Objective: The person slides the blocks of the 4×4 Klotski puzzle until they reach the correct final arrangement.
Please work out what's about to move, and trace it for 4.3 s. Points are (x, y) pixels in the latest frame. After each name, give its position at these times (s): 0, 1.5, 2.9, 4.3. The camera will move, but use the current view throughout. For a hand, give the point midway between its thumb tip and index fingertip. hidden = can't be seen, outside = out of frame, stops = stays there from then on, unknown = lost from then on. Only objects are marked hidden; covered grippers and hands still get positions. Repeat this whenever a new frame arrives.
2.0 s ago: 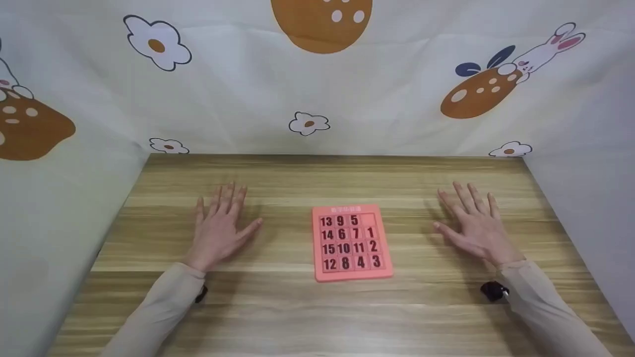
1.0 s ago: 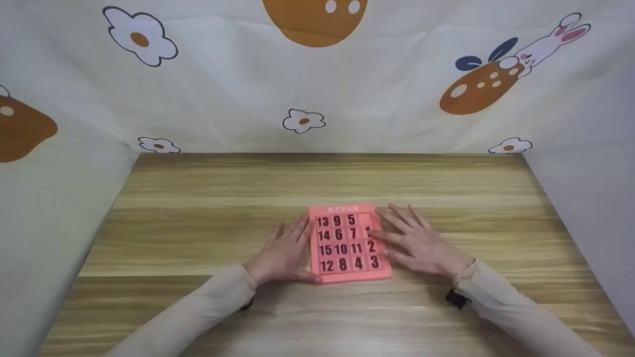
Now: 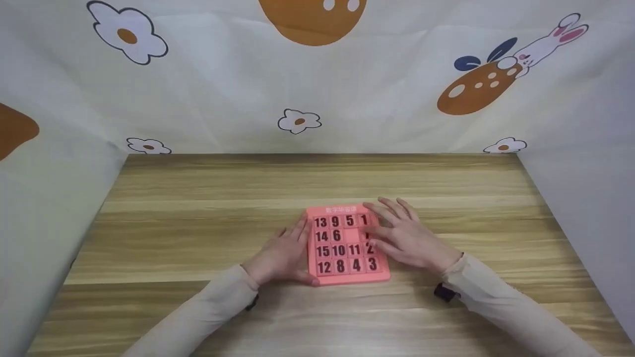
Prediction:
pink number 4 tile: (356, 266) (356, 266) (356, 266) (372, 265)
pink number 5 tile: (349, 220) (352, 233) (347, 227) (347, 227)
pink number 7 tile: (367, 234) hidden (363, 219) (363, 219)
right hand: (361, 239) (349, 244) (369, 248) (362, 272)

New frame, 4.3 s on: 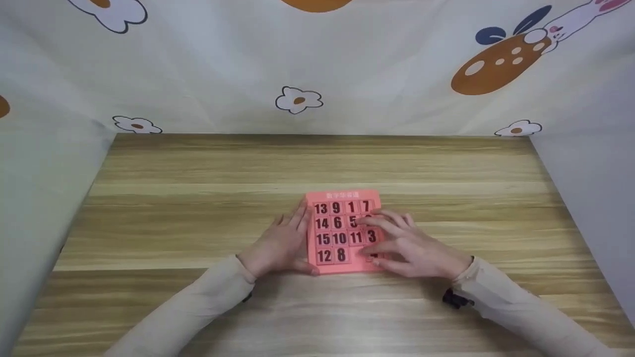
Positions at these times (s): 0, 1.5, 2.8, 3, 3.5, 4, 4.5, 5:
pink number 1 tile: (351, 207) (351, 207) (351, 207) (351, 207) (351, 207) (351, 208) (351, 208) (336, 209)
pink number 6 tile: (337, 223) (337, 223) (337, 223) (338, 223) (337, 223) (353, 222) stops
pink number 9 tile: (336, 208) (336, 208) (336, 208) (336, 208) (336, 208) (336, 208) (337, 223) (338, 223)
pink number 11 tile: (355, 237) (355, 237) (359, 254) stops
right hand: (364, 262) (361, 252) (345, 234) (341, 235) (351, 220) (347, 231) (342, 232) (346, 222)

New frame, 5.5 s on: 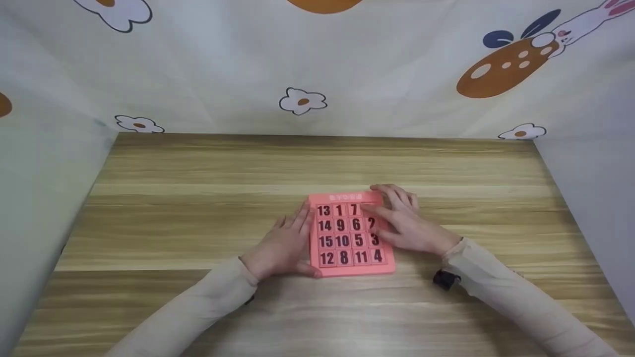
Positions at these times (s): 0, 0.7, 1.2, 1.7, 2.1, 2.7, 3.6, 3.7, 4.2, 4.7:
pink number 2 tile: (372, 224) (372, 224) (372, 224) (368, 209) (363, 209) (354, 210) stops
pink number 3 tile: (375, 240) (375, 240) (375, 240) (375, 240) (375, 240) (375, 240) (375, 240) (375, 240) (375, 240) (362, 225)
pink number 5 tile: (359, 241) (359, 241) (359, 241) (359, 241) (359, 241) (359, 241) (360, 240) (372, 240) stops
pink number 6 tile: (356, 225) (363, 224) (368, 224) (372, 224) (372, 224) (371, 222) (370, 209) stops
pink number 7 tile: (354, 209) (354, 210) (355, 222) (356, 225) (356, 225) (356, 225) (356, 225) (356, 225) (358, 241) (358, 241)
right hand: (364, 222) (363, 236) (356, 234) (366, 224) (365, 219) (373, 230) (366, 248) (371, 246) (360, 245) (370, 234)

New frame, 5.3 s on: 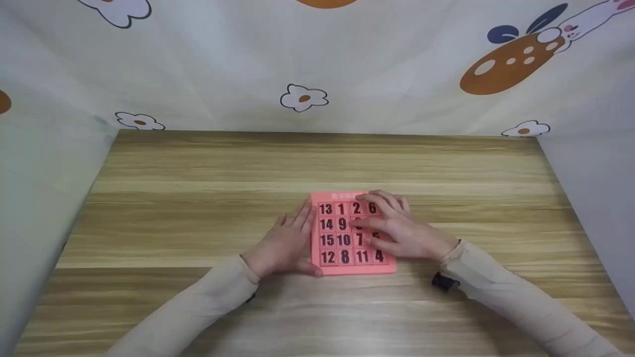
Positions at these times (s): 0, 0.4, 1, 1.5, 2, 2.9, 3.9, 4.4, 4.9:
pink number 1 tile: (341, 209) (341, 209) (341, 209) (341, 209) (341, 209) (341, 209) (341, 209) (326, 210) (326, 209)
pink number 2 tile: (356, 208) (356, 208) (356, 208) (356, 208) (356, 208) (356, 208) (356, 208) (356, 208) (341, 208)
pink number 5 tile: (376, 238) (376, 238) (376, 239) (374, 223) stops
pink number 10 tile: (343, 240) (343, 240) (343, 240) (343, 240) (353, 240) (360, 240) stops
pink number 13 tile: (325, 209) (325, 209) (325, 209) (325, 209) (325, 209) (325, 209) (326, 210) (327, 225) (327, 225)
pink number 14 tile: (326, 224) (326, 224) (326, 224) (326, 224) (326, 224) (327, 225) (343, 225) stops
right hand: (354, 235) (345, 246) (378, 246) (363, 250) (353, 250) (332, 238) (331, 227) (335, 225) (345, 221)

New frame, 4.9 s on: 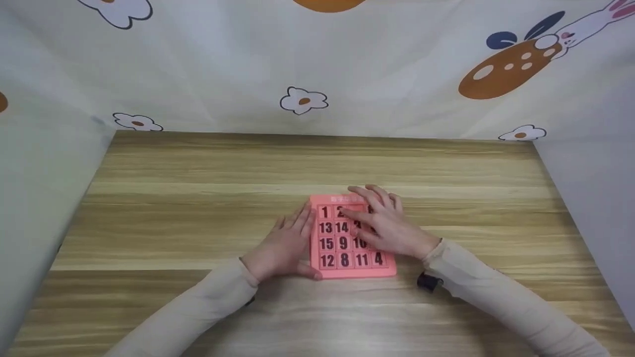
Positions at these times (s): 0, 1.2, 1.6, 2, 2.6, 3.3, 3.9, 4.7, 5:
pink number 4 tile: (378, 259) (378, 259) (378, 259) (378, 259) (376, 242) stops
pink number 5 tile: (373, 226) (373, 226) (373, 226) (358, 227) (358, 227) (358, 227) (358, 227) (359, 243) (359, 243)
pink number 7 tile: hidden (375, 242) (375, 242) (375, 242) (374, 226) stops
pink number 10 tile: (359, 243) (359, 243) (359, 243) (359, 243) (359, 243) (359, 243) (359, 244) (361, 260) (361, 260)
right hand: (344, 224) (380, 231) (376, 239) (377, 247) (382, 252) (368, 247) (366, 256) (366, 250) (375, 233)

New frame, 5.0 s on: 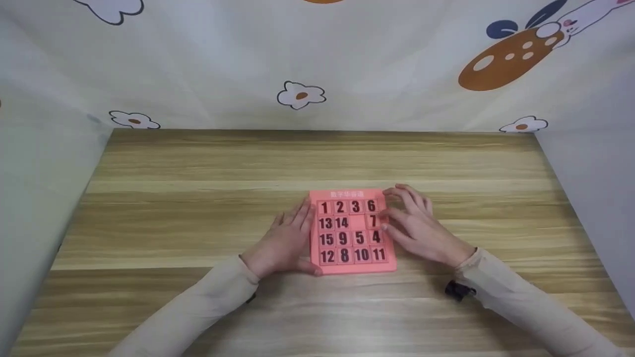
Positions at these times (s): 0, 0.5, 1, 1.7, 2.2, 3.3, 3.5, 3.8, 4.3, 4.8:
pink number 4 tile: (376, 237) (376, 234) (375, 229) (373, 221) (373, 221) hidden hidden hidden hidden hidden
pink number 5 tile: (359, 238) (359, 238) (359, 238) (376, 237) hidden (376, 237) stops
pink number 7 tile: (373, 221) (358, 222) (358, 222) (358, 222) (359, 238) stops
pink number 14 tile: (341, 223) (341, 223) (341, 223) (341, 223) (341, 223) (341, 223) (341, 223) (341, 223) (341, 223) (356, 223)
right hand: (375, 227) (380, 239) (366, 234) (374, 239) (364, 241) (349, 212) (353, 213) (359, 219) (353, 225) (353, 229)

